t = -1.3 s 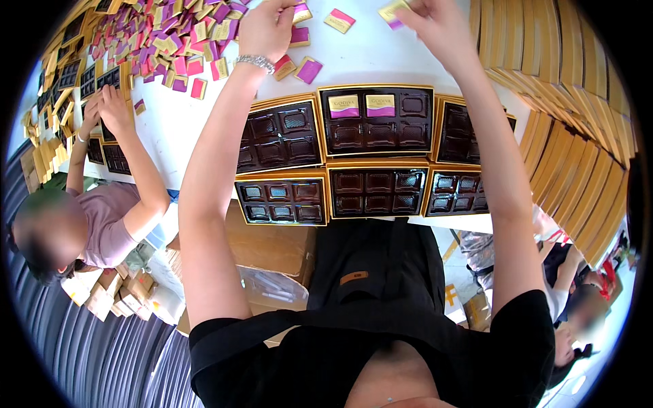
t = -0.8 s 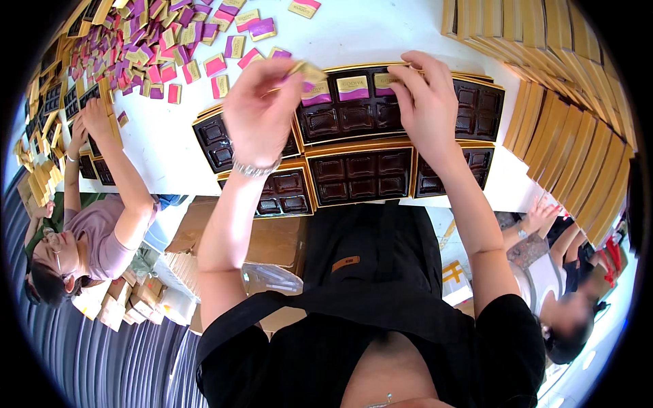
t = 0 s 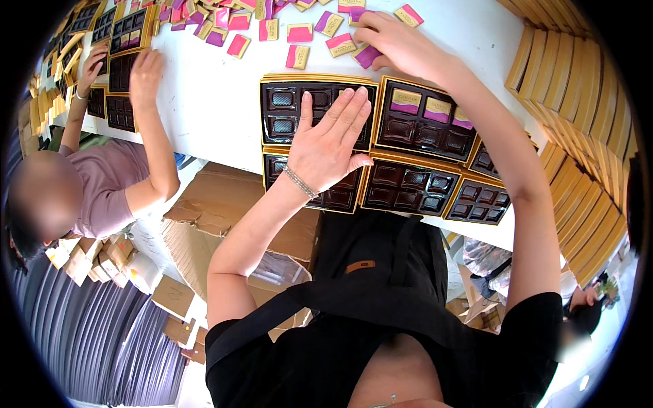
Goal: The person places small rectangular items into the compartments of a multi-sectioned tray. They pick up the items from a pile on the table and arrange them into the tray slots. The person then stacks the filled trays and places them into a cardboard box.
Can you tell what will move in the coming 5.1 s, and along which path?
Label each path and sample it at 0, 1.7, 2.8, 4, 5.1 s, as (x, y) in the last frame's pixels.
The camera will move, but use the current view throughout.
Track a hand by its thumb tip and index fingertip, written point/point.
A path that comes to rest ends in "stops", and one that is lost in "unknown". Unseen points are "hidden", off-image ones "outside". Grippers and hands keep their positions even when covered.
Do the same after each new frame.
purple and gold chocolate: (367, 56) (313, 97) stops
left hand: (377, 158)/(366, 104) (317, 151)/(298, 97) outside (474, 179)/(497, 138) outside
right hand: (374, 51)/(363, 40) (336, 151)/(315, 101) (370, 17)/(364, 6) (487, 163)/(507, 138) (460, 41)/(453, 21)

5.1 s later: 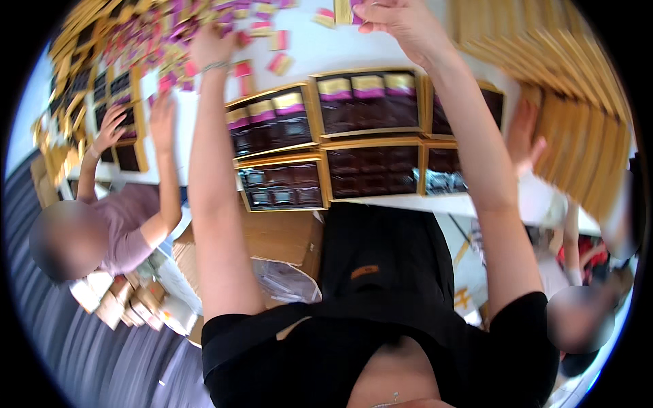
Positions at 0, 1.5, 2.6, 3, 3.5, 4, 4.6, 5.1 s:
purple and gold chocolate: (350, 11) (447, 148) (462, 159) stops
purple and gold chocolate: hidden hidden (375, 33) (487, 149) (472, 150) (482, 159) stops
purple and gold chocolate: hidden hidden (295, 46) (399, 155) stops
purple and gold chocolate: hidden hidden hidden hidden hidden hidden (259, 27) (325, 177)
purple and gold chocolate: hidden hidden hidden hidden hidden hidden (304, 3) (354, 147)
left hand: (240, 33)/(223, 25) (425, 194)/(433, 155) (288, 50)/(288, 41) (386, 152)/(389, 145) (392, 196)/(397, 155) (253, 19)/(249, 4) (259, 40)/(249, 24) (320, 184)/(321, 167)
right hand: (366, 18)/(355, 4) (432, 189)/(447, 150) (385, 23)/(373, 18) (498, 151)/(485, 143) (456, 179)/(478, 144) (364, 24)/(347, 8) outside (367, 126)/(362, 121)

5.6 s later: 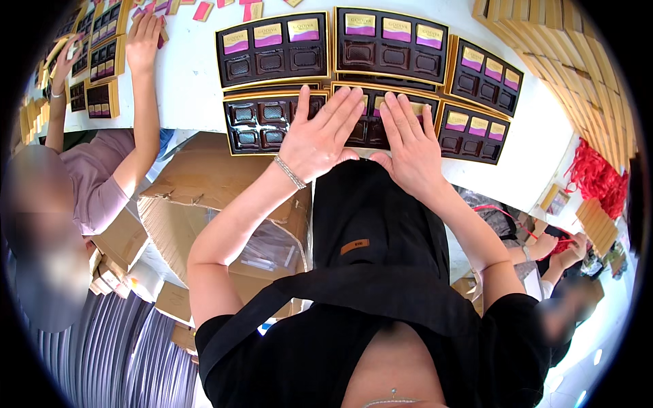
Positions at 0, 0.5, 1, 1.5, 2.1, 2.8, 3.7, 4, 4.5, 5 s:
purple and gold chocolate: (318, 99) (297, 17) outside (263, 17) (246, 118) stops
purple and gold chocolate: hidden hidden outside outside (273, 110) stops
pink and gold chocolate: hidden hidden hidden hidden hidden hidden outside outside (313, 1) (264, 65)
left hand: (356, 154)/(361, 104) outside outside outside (248, 129)/(248, 108) (292, 157)/(284, 111) outside outside outside outside
right hand: (376, 155)/(385, 106) outside outside outside (287, 119)/(279, 111) (317, 166)/(299, 110) outside outside (325, 24)/(323, 3) (294, 68)/(284, 58)

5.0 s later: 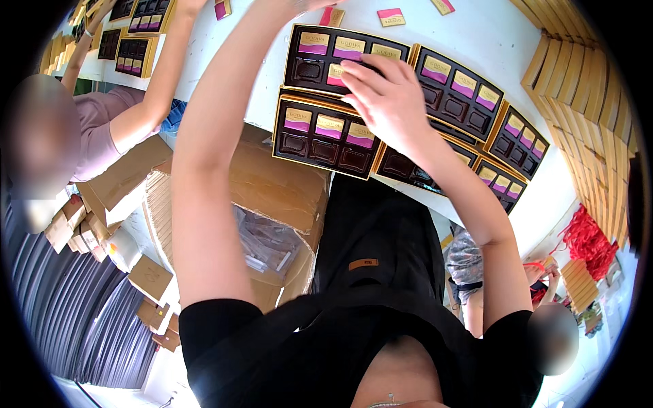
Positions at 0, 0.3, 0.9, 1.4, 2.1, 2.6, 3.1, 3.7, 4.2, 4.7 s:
pink and gold chocolate: (391, 17) (393, 16) (404, 72) (409, 73) (420, 92) (429, 95) stops
left hand: outside (297, 79)/(309, 66) (324, 10)/(337, 3) (335, 5)/outside (379, 134)/(384, 76) (378, 107)/(389, 47) outside (444, 122)/(454, 114) (359, 135)/(362, 79) (341, 113)/(330, 50)
right hand: (363, 88)/(357, 75) (400, 18)/(391, 8) (408, 53)/(408, 50) (424, 68)/(418, 64) (397, 148)/(420, 97) (455, 14)/outside (471, 32)/(464, 18) (462, 139)/(469, 116) (428, 156)/(447, 102) (406, 139)/(402, 69)

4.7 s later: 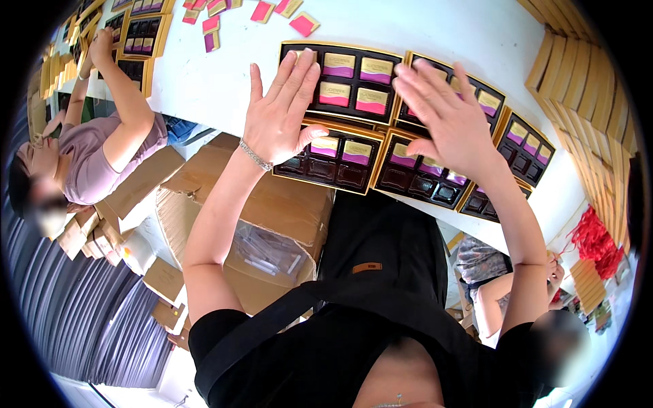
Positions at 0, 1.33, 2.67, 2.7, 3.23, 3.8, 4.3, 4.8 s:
pink and gold chocolate: hidden (268, 21) (301, 166) (291, 163) stops
pink and gold chocolate: hidden hidden hidden hidden hidden (355, 176) (329, 161) (322, 170)
pink and gold chocolate: hidden (317, 5) (362, 10) (365, 9) (336, 173) (380, 191) (346, 177) (350, 184)
left hand: (334, 132)/(319, 66) (263, 19)/(259, 8) (298, 178)/(297, 153) (294, 168)/(291, 144) (297, 13)/(298, 6) (347, 166)/(354, 159) (317, 175)/(328, 158) (345, 193)/(337, 173)
right hand: (402, 154)/(395, 82) (342, 8)/(318, 2) (365, 12)/(353, 5) (369, 11)/(355, 3) (337, 171)/(341, 165) (379, 191)/(374, 178) (356, 179)/(345, 162) (358, 178)/(365, 173)

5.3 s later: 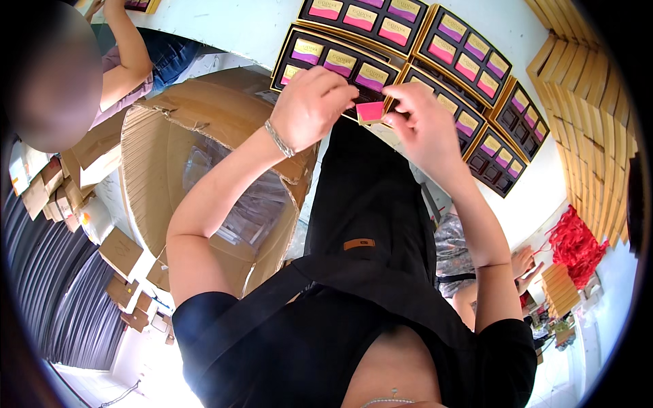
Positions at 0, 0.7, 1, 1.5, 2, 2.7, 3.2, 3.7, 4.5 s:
pink and gold chocolate: (370, 112) (372, 99) (368, 100) (362, 102) stops
pink and gold chocolate: outside outside outside outside outside (397, 105) (401, 110) (404, 117) (404, 117)
pink and gold chocolate: hidden hidden hidden outside (487, 5) (427, 124) (420, 122) (431, 129) (431, 129)
left hand: (347, 106)/(354, 97) (349, 104)/(351, 88) (343, 125)/(369, 108) outside outside (394, 109)/(399, 85) (389, 133)/(410, 115) (342, 12)/outside outside
right hand: (386, 121)/(388, 95) (377, 105)/(375, 92) (419, 52)/(423, 30) outside (488, 1)/outside (425, 128)/(433, 127) (403, 153)/(424, 122) (442, 62)/(459, 28) outside

